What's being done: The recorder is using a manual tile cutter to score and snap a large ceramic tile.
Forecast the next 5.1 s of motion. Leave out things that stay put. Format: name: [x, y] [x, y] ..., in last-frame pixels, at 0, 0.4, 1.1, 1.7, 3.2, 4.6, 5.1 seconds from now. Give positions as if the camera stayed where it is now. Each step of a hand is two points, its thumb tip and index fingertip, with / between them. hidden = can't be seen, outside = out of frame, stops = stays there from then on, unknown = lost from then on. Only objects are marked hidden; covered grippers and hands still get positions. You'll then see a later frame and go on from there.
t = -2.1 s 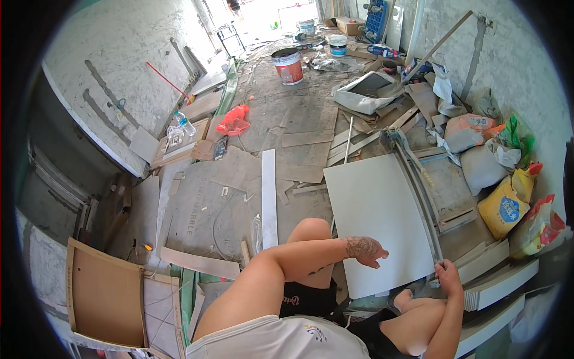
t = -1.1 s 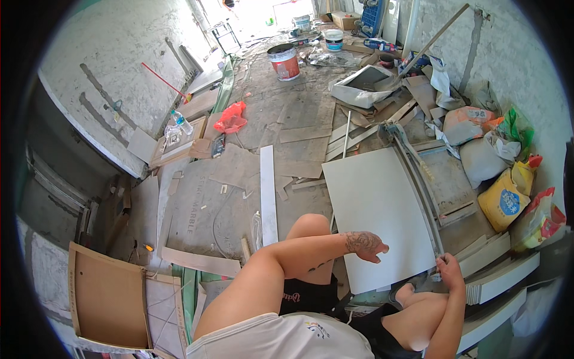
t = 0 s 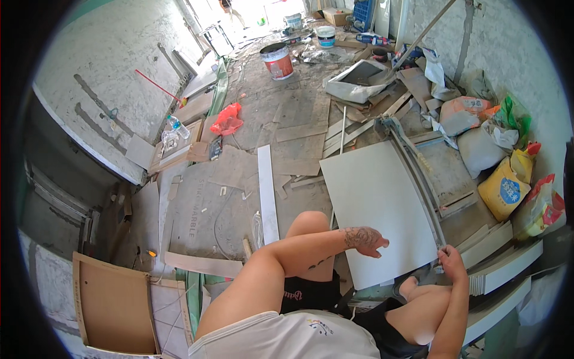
large white ceramic tile: [380, 210] [380, 210] [380, 210] [378, 210] [369, 216] [367, 154] [445, 104]
left hand: [377, 258]/[382, 246] [375, 260]/[382, 248] [375, 259]/[381, 248] [367, 268]/[374, 256] [352, 158]/[342, 156] [306, 67]/[302, 74] [221, 24]/[240, 26]
right hand: [440, 252]/[440, 255] [438, 255]/[439, 258] [437, 256]/[437, 258] [397, 265]/[402, 265] [407, 283]/[398, 294] [437, 254]/[428, 252] unknown

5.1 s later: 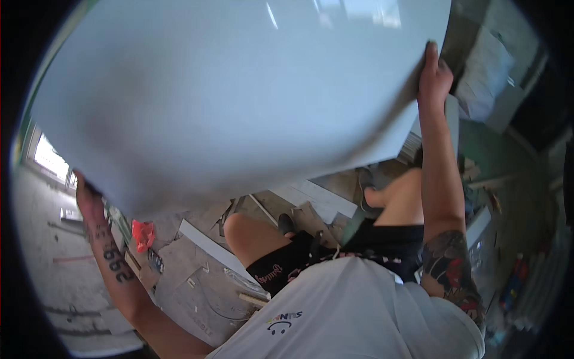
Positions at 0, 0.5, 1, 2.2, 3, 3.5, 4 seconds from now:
large white ceramic tile: [242, 76] [284, 97] [289, 119] [241, 143] [233, 146] stops
left hand: [74, 172]/[85, 162] [100, 223]/[108, 201] [126, 227]/[132, 206] [198, 71]/[170, 59] [180, 80]/[160, 72] [179, 83]/[151, 75] [175, 75]/[158, 89]
right hand: [429, 46]/[423, 62] [500, 99]/[476, 100] [487, 104]/[463, 108] [467, 96]/[462, 89] [464, 94]/[456, 88] [461, 95]/[456, 88] [463, 92]/[460, 87]

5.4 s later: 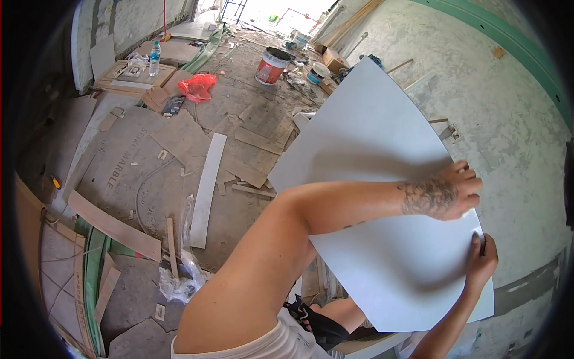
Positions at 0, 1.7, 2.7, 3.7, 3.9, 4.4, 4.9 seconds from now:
large white ceramic tile: [395, 211] [417, 227] [411, 248] [411, 258] [410, 250] [415, 254] [410, 246]
left hand: [462, 206]/[462, 201] [455, 212]/[457, 192] [468, 217]/[463, 202] [461, 220]/[463, 204] [461, 208]/[462, 197] [463, 209]/[461, 200] [464, 224]/[463, 206]
right hand: [477, 239]/[484, 236] [457, 264]/[470, 255] [332, 273]/[325, 260] [336, 279]/[325, 263] [332, 271]/[319, 260] [328, 269]/[318, 259] [334, 276]/[326, 262]

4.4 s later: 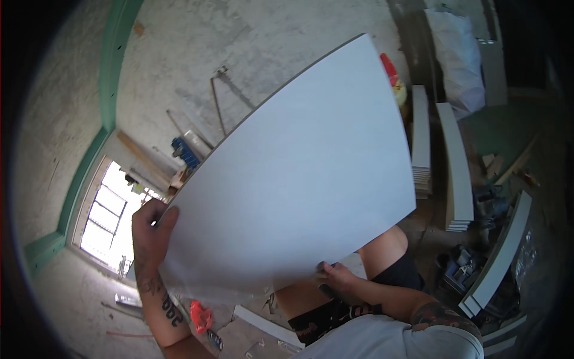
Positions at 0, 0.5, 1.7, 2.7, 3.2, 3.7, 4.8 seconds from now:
large white ceramic tile: [291, 184] [277, 199] [188, 191] [244, 173] [309, 212] [274, 281] [243, 286]
left hand: [175, 212]/[167, 220] [190, 200]/[179, 201] [99, 255]/[116, 266] [173, 258]/[179, 229] [262, 281]/[264, 260] [277, 304]/[283, 289] [312, 329]/[306, 314]
right hand: [322, 265]/[316, 268] [333, 257]/[322, 258] [339, 128]/[336, 123] unknown

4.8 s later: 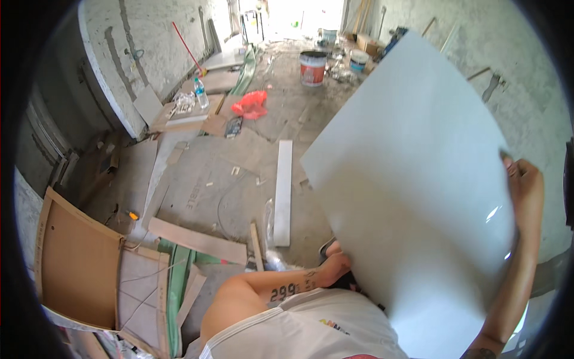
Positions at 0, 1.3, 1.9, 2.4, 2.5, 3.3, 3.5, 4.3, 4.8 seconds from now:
large white ceramic tile: [422, 197] [413, 224] [399, 235] [428, 245] [429, 245] [406, 234] [404, 228] [463, 190] [488, 143]
left hand: [351, 264]/[362, 249] [309, 108]/[320, 114] [284, 106]/[295, 106] [290, 101]/[301, 99] [291, 99]/[300, 96] [290, 127]/[296, 128] [288, 126]/[298, 125] [321, 71]/[331, 80] [313, 16]/[321, 22]
right hand: [508, 157]/[518, 182] [431, 142]/[448, 152] unknown

